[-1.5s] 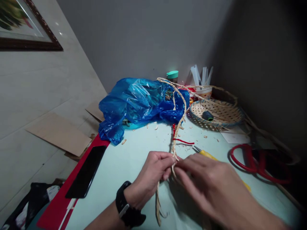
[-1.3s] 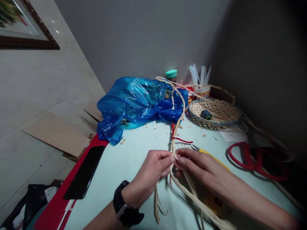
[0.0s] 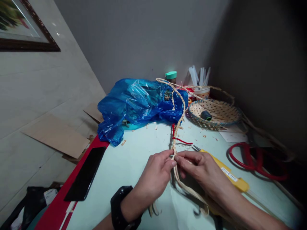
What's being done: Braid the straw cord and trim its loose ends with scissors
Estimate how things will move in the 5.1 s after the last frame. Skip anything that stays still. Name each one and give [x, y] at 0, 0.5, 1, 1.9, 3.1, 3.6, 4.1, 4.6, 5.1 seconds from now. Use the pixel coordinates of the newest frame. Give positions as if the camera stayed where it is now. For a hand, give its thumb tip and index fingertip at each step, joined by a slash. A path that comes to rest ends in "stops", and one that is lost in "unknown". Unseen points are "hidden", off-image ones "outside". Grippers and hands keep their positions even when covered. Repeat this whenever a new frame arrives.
braided straw cord: [176, 133] [176, 131] [177, 131] [176, 133] [173, 128] [174, 129] [173, 126] [174, 129] [175, 130]
left hand: [175, 161]/[182, 157] [182, 192]/[185, 183] [181, 161]/[182, 158] [174, 160]/[176, 168] [174, 149]/[175, 150] [173, 155]/[175, 156] [175, 151]/[174, 157] [176, 155]/[179, 161] [179, 155]/[180, 157]
right hand: [176, 157]/[174, 165] [177, 156]/[175, 169] [178, 157]/[179, 172] [180, 161]/[181, 173] unknown

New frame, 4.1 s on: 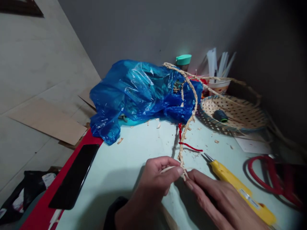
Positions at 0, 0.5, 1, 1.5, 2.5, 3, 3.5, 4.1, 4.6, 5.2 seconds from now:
braided straw cord: [184, 132] [185, 134] [188, 138] [191, 138] [193, 139] [190, 139] [189, 140] [189, 141] [193, 144] [192, 147]
left hand: [185, 166]/[182, 171] [186, 171]/[189, 177] [192, 175]/[191, 174] [183, 178]/[183, 175] [196, 184]/[194, 184] [186, 186]/[185, 179] [192, 184]/[184, 184] [190, 187]/[184, 190] [191, 187]/[184, 188] [193, 189]/[185, 191]
right hand: [190, 185]/[185, 192] [195, 208]/[177, 193] [187, 179]/[180, 183] [189, 173]/[193, 197] [191, 184]/[181, 196] [188, 182]/[194, 194] [187, 187]/[193, 200] [194, 197]/[202, 212] [193, 193]/[204, 213] [186, 189]/[188, 200]

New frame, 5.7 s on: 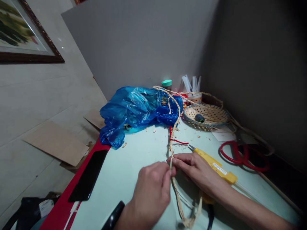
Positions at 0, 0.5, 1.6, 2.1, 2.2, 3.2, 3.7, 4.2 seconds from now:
left hand: [168, 169]/[173, 180] [175, 171]/[174, 181] [171, 162]/[175, 165] [175, 164]/[170, 161] [173, 164]/[168, 163] [165, 159]/[169, 159] [174, 165]/[173, 167] [172, 169]/[168, 174]
right hand: [171, 159]/[175, 174] [171, 157]/[172, 169] [172, 167]/[173, 174] [169, 163]/[172, 175] [170, 162]/[175, 175] [169, 161]/[173, 177] [175, 171]/[178, 179] unknown

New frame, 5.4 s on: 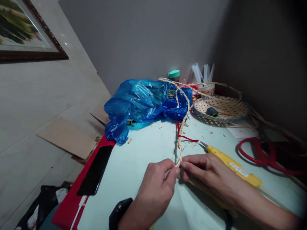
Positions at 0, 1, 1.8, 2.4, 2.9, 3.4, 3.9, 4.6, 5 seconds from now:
left hand: [178, 168]/[179, 184] [183, 169]/[181, 163] [180, 169]/[185, 177] [180, 169]/[183, 172] [171, 168]/[174, 177] [179, 193]/[186, 200] [185, 171]/[186, 177] [183, 180]/[185, 184] [182, 183]/[183, 181]
right hand: [180, 162]/[188, 180] [181, 169]/[173, 173] [193, 200]/[182, 199] [177, 164]/[178, 179] [175, 166]/[183, 184] [172, 169]/[173, 183] [177, 173]/[182, 192] [187, 198]/[180, 196] [191, 183]/[184, 171]

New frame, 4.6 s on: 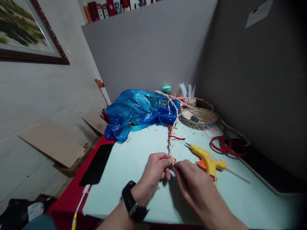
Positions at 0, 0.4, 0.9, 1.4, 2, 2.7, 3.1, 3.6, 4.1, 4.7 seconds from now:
left hand: [174, 160]/[176, 164] [174, 160]/[175, 161] [172, 160]/[170, 161] [171, 170]/[177, 175] [171, 159]/[170, 159] [173, 163]/[175, 171] [173, 161]/[176, 167] [175, 160]/[175, 166] [173, 163]/[175, 166] [175, 162]/[175, 160]
right hand: [177, 172]/[172, 173] [180, 159]/[175, 155] [170, 158]/[171, 169] [170, 159]/[171, 170] [171, 158]/[168, 167] [184, 175]/[181, 179] [176, 183]/[168, 181] [170, 158]/[173, 168] [175, 159]/[173, 164] [179, 158]/[176, 162]

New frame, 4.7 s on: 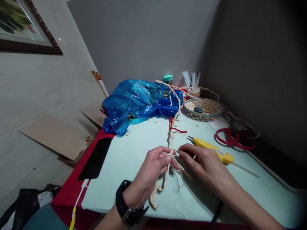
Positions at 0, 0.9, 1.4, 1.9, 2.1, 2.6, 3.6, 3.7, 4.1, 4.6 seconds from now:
left hand: [177, 157]/[177, 154] [175, 156]/[176, 149] [175, 154]/[179, 150] [174, 159]/[176, 148] [174, 158]/[170, 149] [166, 156]/[170, 160] [178, 154]/[175, 162] [177, 155]/[175, 165] [175, 157]/[177, 167] [176, 159]/[178, 168]
right hand: [181, 152]/[178, 156] [180, 160]/[177, 165] [183, 162]/[171, 160] [172, 152]/[170, 151] [173, 151]/[175, 163] [170, 154]/[174, 163] [174, 156]/[174, 160] [174, 156]/[174, 158] [180, 163]/[184, 170] [179, 165]/[177, 164]

